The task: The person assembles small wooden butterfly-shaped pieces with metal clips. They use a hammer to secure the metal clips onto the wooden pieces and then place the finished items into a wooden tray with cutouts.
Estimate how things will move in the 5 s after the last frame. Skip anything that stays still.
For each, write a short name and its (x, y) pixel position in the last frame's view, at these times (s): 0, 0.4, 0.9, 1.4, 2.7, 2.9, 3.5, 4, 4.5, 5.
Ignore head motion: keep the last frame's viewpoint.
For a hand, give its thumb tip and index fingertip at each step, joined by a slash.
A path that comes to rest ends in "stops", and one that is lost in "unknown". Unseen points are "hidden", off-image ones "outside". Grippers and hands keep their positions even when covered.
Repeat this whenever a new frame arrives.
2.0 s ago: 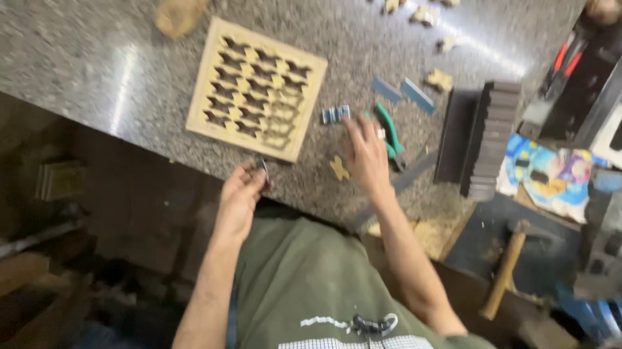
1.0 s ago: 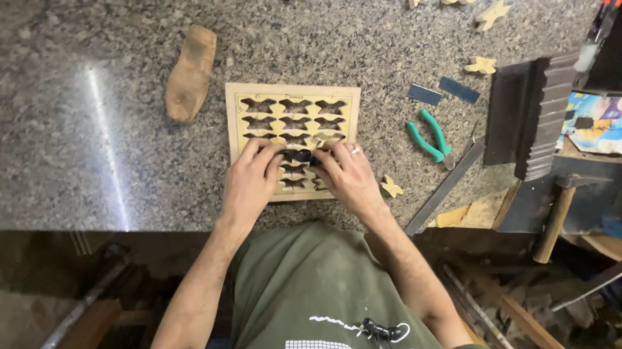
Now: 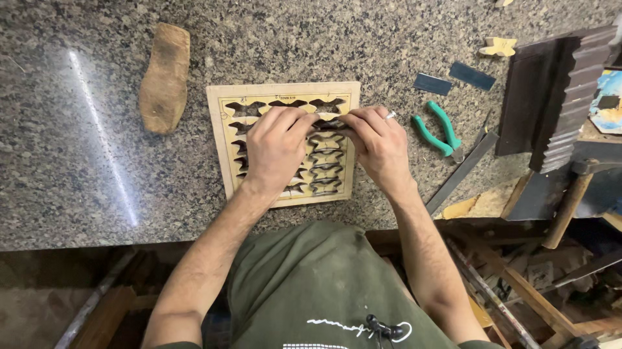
square wooden tray with butterfly cutouts: (287, 144) (286, 142) (283, 143) (277, 138) (282, 127) (281, 131) (279, 129) (285, 133) (285, 135) (295, 126)
left hand: (306, 127)/(313, 117) (298, 129)/(309, 112) (302, 127)/(310, 111) (306, 125)/(309, 111) (300, 125)/(309, 91) (298, 127)/(311, 102) (297, 128)/(307, 105) (294, 127)/(307, 103) (319, 129)/(310, 102) (334, 122)/(332, 103)
right hand: (345, 131)/(345, 116) (349, 125)/(344, 110) (353, 123)/(341, 105) (352, 116)/(338, 101) (356, 116)/(336, 98) (355, 110)/(341, 97) (346, 107)/(340, 99) (355, 123)/(339, 100) (346, 120)/(346, 99) (350, 126)/(346, 106)

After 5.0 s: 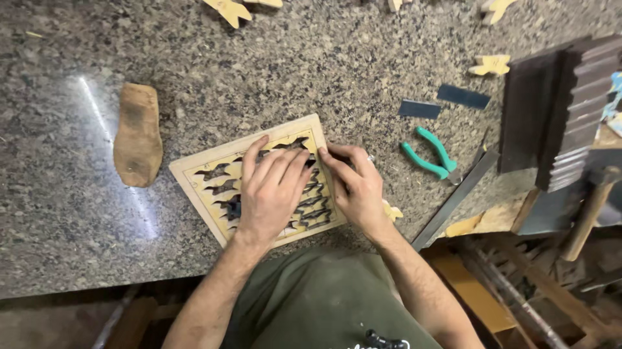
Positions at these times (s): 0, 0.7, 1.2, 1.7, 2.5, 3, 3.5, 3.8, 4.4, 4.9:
square wooden tray with butterfly cutouts: (264, 184) (270, 188) (254, 207) (246, 204) (254, 216) (246, 220) (247, 205) (249, 194) (253, 191) (254, 184)
worn oblong wooden block: (138, 135) (138, 135) (128, 149) (379, 189) (342, 208) (302, 191) (351, 166) (358, 163) (358, 151) (358, 151)
bent dark blue metal strip: (310, 163) (308, 162) (304, 163) (300, 164) (305, 172) (298, 166) (292, 160) (292, 160) (290, 167) (292, 160)
left hand: (310, 167)/(304, 149) (313, 167)/(308, 156) (288, 179)/(290, 155) (299, 177)/(291, 166) (303, 177)/(296, 170) (220, 219)/(211, 205) (252, 191)/(242, 174) (266, 178)/(257, 161) (272, 171)/(268, 144) (269, 159)/(266, 145)
right hand: (329, 166)/(322, 148) (334, 170)/(328, 152) (152, 144)/(89, 136) (357, 214)/(384, 181) (342, 228)/(355, 204) (325, 223)/(321, 200) (348, 188)/(359, 159) (357, 172)/(373, 146) (313, 165)/(300, 148) (318, 158)/(300, 140)

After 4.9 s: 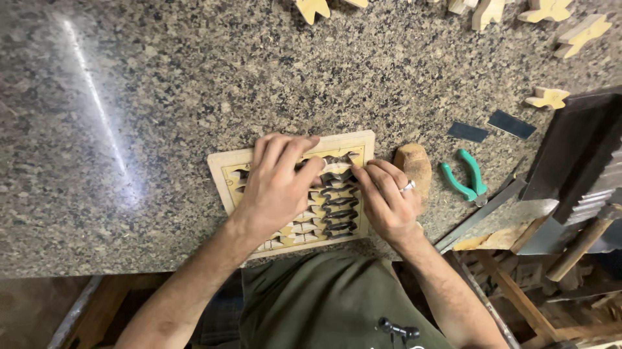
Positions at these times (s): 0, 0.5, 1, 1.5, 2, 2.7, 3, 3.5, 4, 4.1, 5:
square wooden tray with butterfly cutouts: (296, 197) (295, 214) (292, 215) (288, 212) (289, 215) (304, 225) stops
worn oblong wooden block: (413, 176) (407, 195) (377, 242) (345, 237) (389, 252) (393, 224) (427, 217) (443, 210) stops
bent dark blue metal strip: (337, 177) (339, 190) (334, 192) (333, 196) (332, 200) (348, 200) stops
bent dark blue metal strip: (267, 243) (267, 243) (267, 243) (267, 243) (267, 243) (269, 243) (274, 236) (276, 247) (313, 269) (339, 277) (351, 214)
left hand: (317, 174)/(317, 161) (317, 186)/(318, 171) (314, 184)/(309, 167) (311, 186)/(312, 161) (309, 198)/(309, 175) (276, 251)/(273, 224) (274, 258)/(276, 244) (274, 258)/(272, 245) (300, 273)/(301, 264) (332, 286)/(335, 274) (324, 224)/(325, 219)
right hand: (368, 181)/(358, 164) (385, 209)/(431, 182) (373, 252)/(390, 224) (352, 254)/(371, 238) (365, 248)/(395, 248) (384, 230)/(407, 209) (433, 220)/(444, 198) (392, 256)/(412, 240) (323, 279)/(329, 258) (333, 270)/(333, 250) (383, 220)/(379, 210)

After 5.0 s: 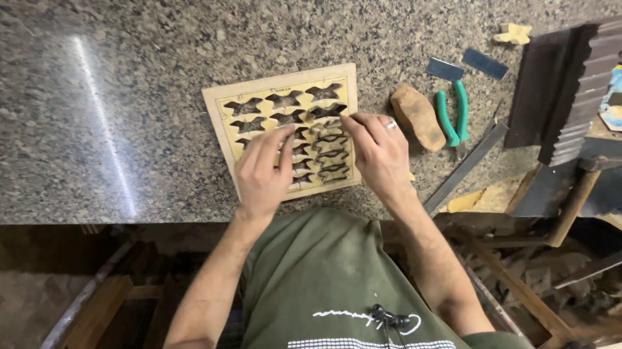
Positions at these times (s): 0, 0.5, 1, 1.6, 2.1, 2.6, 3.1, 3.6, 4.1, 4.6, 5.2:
worn oblong wooden block: (418, 117) (418, 117) (418, 117) (418, 117) (413, 116) (367, 146) (342, 130) (338, 121) (365, 142) (405, 130) (419, 120)
small wooden butterfly piece: (411, 177) (411, 177) (411, 177) (411, 177) (411, 177) (411, 177) (411, 177) (411, 177) (411, 177) (411, 177) (367, 147)
bent dark blue metal strip: (321, 129) (324, 119) (326, 119) (329, 119) (323, 122) (318, 123) (313, 118) (316, 109) (316, 120) stops
left hand: (296, 142)/(295, 131) (297, 130)/(298, 118) (313, 129)/(309, 119) (309, 134)/(320, 117) (303, 130)/(309, 120) (301, 129)/(305, 123) (305, 126)/(304, 118) (301, 125)/(302, 118) (296, 125)/(299, 121) (267, 123)/(272, 112) (248, 131)/(253, 118)
right hand: (354, 137)/(347, 122) (349, 133)/(339, 112) (344, 120)/(346, 113) (337, 123)/(344, 114) (407, 138)/(437, 105) (370, 166)/(390, 140) (346, 156)/(362, 138) (348, 156)/(359, 136) (350, 160)/(365, 142) (408, 144)/(423, 125) (363, 155)/(374, 132)

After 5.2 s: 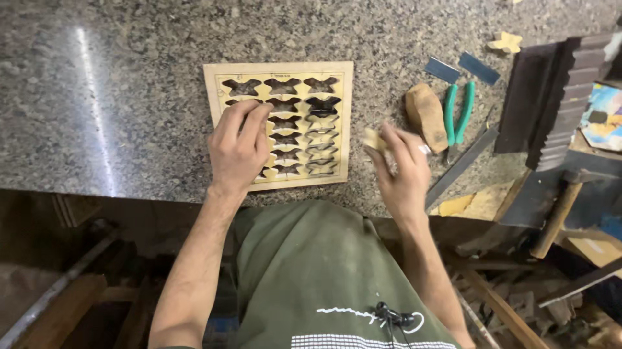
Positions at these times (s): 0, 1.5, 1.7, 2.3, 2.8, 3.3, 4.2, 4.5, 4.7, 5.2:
square wooden tray with butterfly cutouts: (280, 126) (270, 130) (276, 132) (276, 139) (268, 139) stops
worn oblong wooden block: (427, 117) (411, 118) (414, 125) (375, 148) (348, 132) (335, 129) (350, 122) (348, 123) (326, 112) (362, 116)
small wooden butterfly piece: (375, 141) hidden hidden (318, 126) (313, 125) (314, 122) (307, 118) (307, 120) (307, 118) (304, 112)
left hand: (260, 119)/(266, 106) (315, 130)/(319, 109) (315, 129)/(323, 112) (311, 137)/(317, 111) (310, 135)/(313, 106) (311, 132)/(311, 107) (300, 117)/(295, 100) (297, 117)/(294, 93) stops
right hand: (370, 150)/(383, 127) (385, 134)/(421, 106) (401, 143)/(428, 118) (367, 167)/(386, 142) (346, 154)/(366, 131) (334, 157)/(356, 132) (334, 146)/(356, 120) (335, 142)/(355, 116) (327, 151)/(338, 118) (353, 139)/(371, 113)

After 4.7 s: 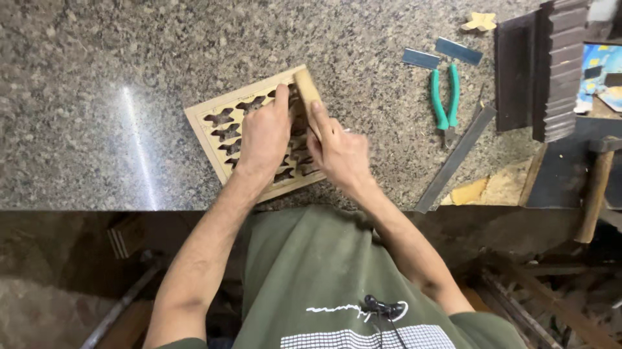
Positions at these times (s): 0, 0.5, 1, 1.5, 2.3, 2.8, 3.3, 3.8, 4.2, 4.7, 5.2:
square wooden tray with butterfly cutouts: (264, 136) (264, 136) (262, 137) (259, 135) (260, 134) (257, 133) (254, 133) (250, 123) stops
worn oblong wooden block: (312, 107) (347, 104) (305, 104) (290, 93) (287, 115) (315, 80) (355, 117) (355, 117) (358, 109) (300, 123) (264, 107)
hammer with wooden handle: (595, 189) (595, 189) (595, 189) (595, 189) (595, 189) (595, 189) (595, 189) (572, 188) (580, 184) (549, 199) (388, 183)
small wooden butterfly piece: (298, 116) (295, 111) (283, 100) (283, 100) (283, 100) (283, 100) (283, 100) (283, 100) (283, 100) (283, 100) hidden
left hand: (288, 115)/(281, 95) (289, 117)/(280, 94) (244, 126)/(226, 107) (235, 119)/(222, 100) (235, 127)/(220, 107) (230, 127)/(215, 104) (240, 124)/(231, 107) (361, 158)/(353, 137) (404, 132)/(383, 100) (306, 157)/(290, 131) (246, 136)/(242, 116)
right hand: (318, 142)/(321, 109) (339, 127)/(352, 100) (305, 142)/(302, 120) (287, 120)/(278, 84) (284, 138)/(271, 105) (315, 124)/(319, 89) (442, 144)/(444, 136) (553, 206)/(572, 211) (564, 205)/(575, 213) (527, 201)/(524, 198) (364, 205)/(398, 177)

